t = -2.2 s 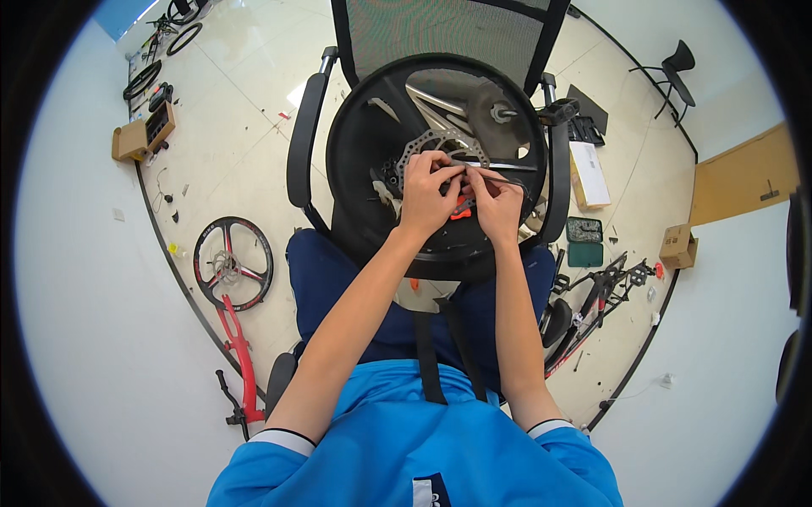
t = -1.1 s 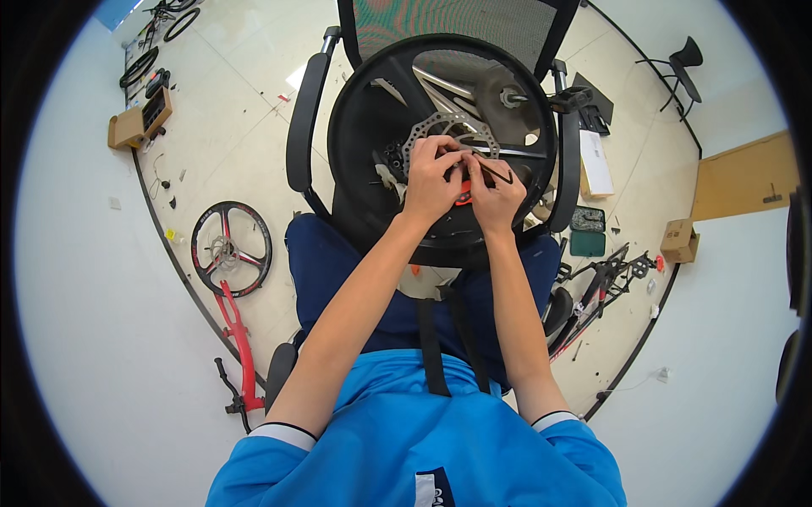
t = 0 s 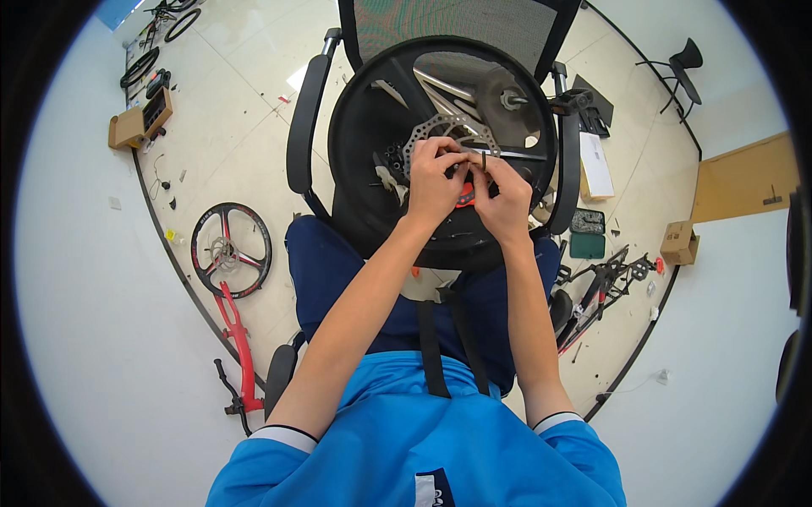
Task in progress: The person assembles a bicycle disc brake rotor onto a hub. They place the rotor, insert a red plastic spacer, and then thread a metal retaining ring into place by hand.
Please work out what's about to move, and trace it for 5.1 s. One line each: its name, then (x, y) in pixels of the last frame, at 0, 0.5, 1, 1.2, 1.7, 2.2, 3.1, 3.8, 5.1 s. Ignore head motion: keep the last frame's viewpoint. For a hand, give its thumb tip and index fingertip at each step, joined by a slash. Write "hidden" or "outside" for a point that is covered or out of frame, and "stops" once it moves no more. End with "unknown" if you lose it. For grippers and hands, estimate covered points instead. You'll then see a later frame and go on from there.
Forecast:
right hand: (477, 169)/(473, 155) (473, 172)/(475, 160) (475, 167)/(479, 157) (476, 170)/(476, 153) (475, 165)/(481, 153) (479, 159)/(483, 151) (469, 165)/(474, 155) (472, 166)/(475, 154) (493, 156)/(487, 152)

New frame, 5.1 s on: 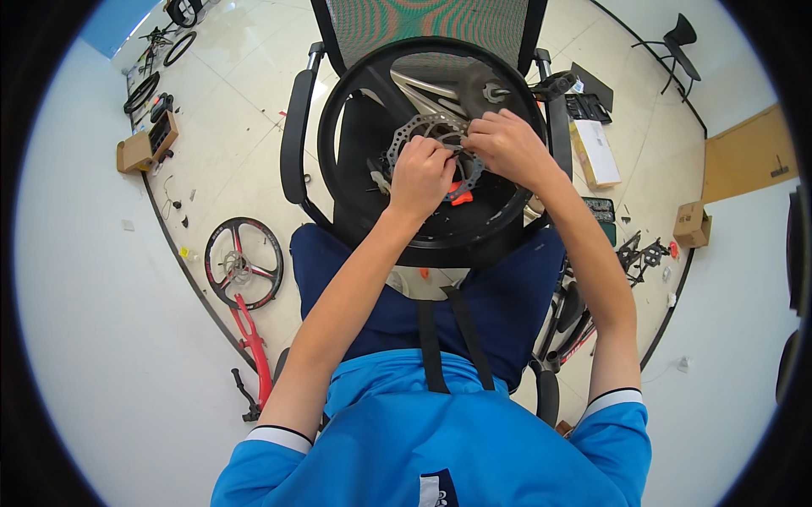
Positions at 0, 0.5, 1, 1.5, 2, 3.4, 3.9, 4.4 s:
black L-shaped hex key: (462, 148) (465, 142) (459, 189) (486, 192) (482, 258) (484, 193) (491, 196) (504, 191)
left hand: (452, 161)/(449, 158) (452, 161)/(449, 161) (453, 170)/(452, 167) (451, 192)/(454, 181) (451, 224)/(443, 217) (423, 188)/(421, 183) (380, 202)/(378, 196) (354, 203)/(364, 204)
right hand: (477, 150)/(470, 146) (479, 138)/(489, 124) (455, 201)/(469, 211) (495, 203)/(500, 203) (476, 272)/(476, 271) (465, 176)/(465, 190) (472, 199)/(470, 214) (484, 197)/(484, 205)

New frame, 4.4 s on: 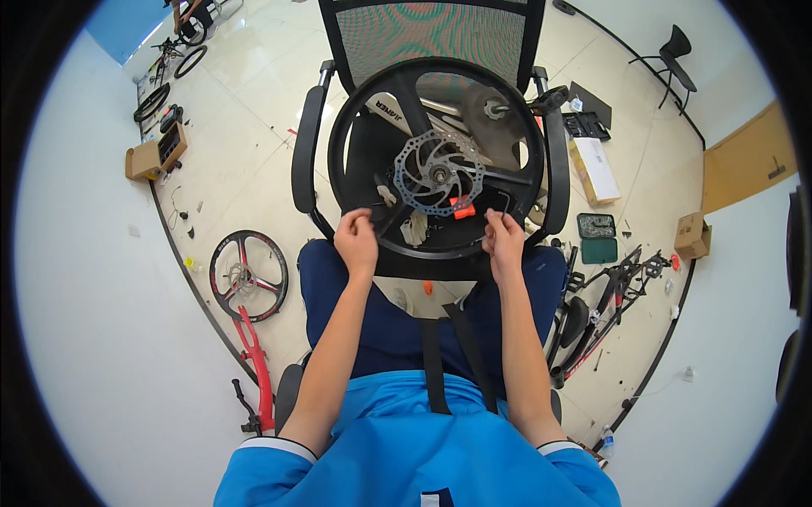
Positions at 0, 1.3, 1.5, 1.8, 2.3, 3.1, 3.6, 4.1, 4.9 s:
black L-shaped hex key: (506, 204) (486, 192) (484, 192) (493, 206) (459, 180) (454, 182) (457, 184) (462, 183) (466, 165)
left hand: (361, 216)/(371, 217) (370, 214)/(362, 216) (371, 212)/(362, 219) (364, 219)/(355, 233) (448, 186)/(444, 169) (450, 177)/(453, 169) stops
right hand: (487, 209)/(487, 218) (463, 191)/(464, 201) (465, 190)/(465, 202) (487, 207)/(472, 224) (462, 184)/(460, 194) (452, 185)/(441, 208) (455, 187)/(460, 218) (462, 187)/(471, 211) (464, 169)/(486, 168)

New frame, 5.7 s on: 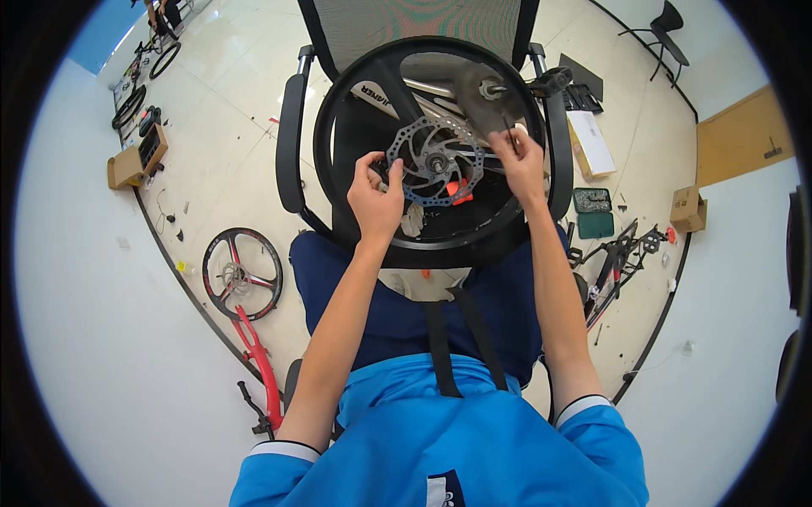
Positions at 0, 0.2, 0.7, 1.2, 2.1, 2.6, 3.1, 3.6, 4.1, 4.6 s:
black L-shaped hex key: (510, 132) (492, 144) (493, 145) (493, 146) (450, 188) (448, 190) hidden hidden hidden hidden
left hand: (397, 161)/(385, 158) (398, 158)/(391, 166) (397, 155)/(393, 166) (396, 157)/(392, 169) (397, 157)/(386, 161) (368, 196)/(377, 183) (422, 268)/(414, 270) (422, 276)/(426, 274) (389, 235)/(394, 234) (409, 157)/(410, 152)
right hand: (486, 135)/(490, 151) (474, 151)/(474, 160) (474, 153)/(472, 163) (476, 151)/(474, 160) (425, 187)/(445, 158) stops

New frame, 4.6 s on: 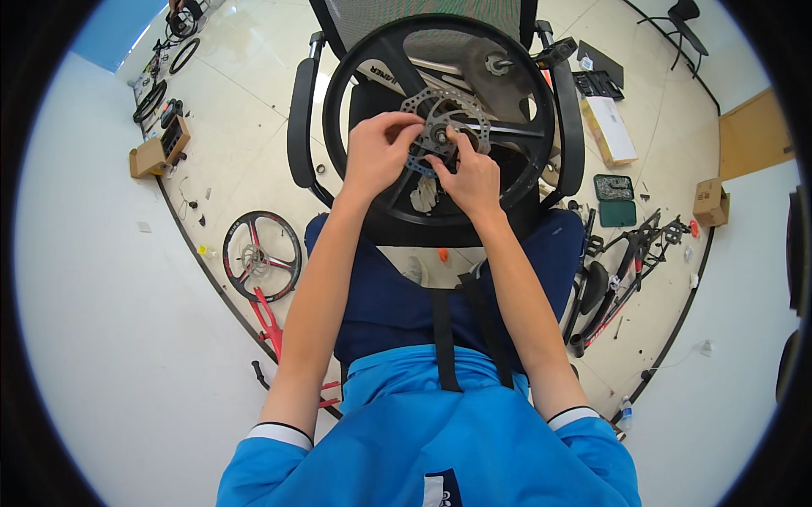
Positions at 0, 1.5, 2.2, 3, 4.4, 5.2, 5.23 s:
black L-shaped hex key: hidden (483, 134) (474, 119) (452, 111) (439, 104) (448, 127) (451, 127)
left hand: (414, 130)/(415, 125) (427, 121)/(427, 116) (431, 129)/(432, 121) (426, 127)/(428, 120) (430, 129)/(430, 120) stops
right hand: (428, 159)/(448, 131) (470, 140)/(466, 138) (456, 129)/(453, 134) (440, 122)/(445, 125) (469, 91)/(452, 105) (430, 131)/(434, 124) (431, 131)/(434, 123)

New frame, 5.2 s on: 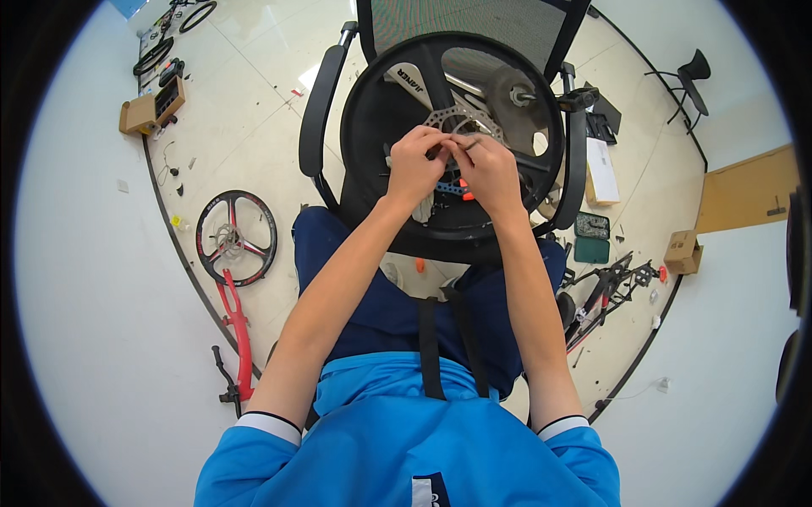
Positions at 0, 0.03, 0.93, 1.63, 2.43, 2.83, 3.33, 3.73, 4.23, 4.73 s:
black L-shaped hex key: (469, 146) (472, 147) (460, 150) (462, 158) (468, 143) (461, 145) (465, 138) (462, 135) (455, 128) (467, 143)
right hand: (452, 146)/(456, 140) (452, 146)/(457, 139) (453, 151)/(454, 133) (454, 159)/(447, 139) (459, 149)/(456, 135) (460, 147)/(460, 136) (476, 143)/(471, 133) (475, 139)/(467, 134) (464, 127)/(465, 115) (476, 146)/(489, 138)

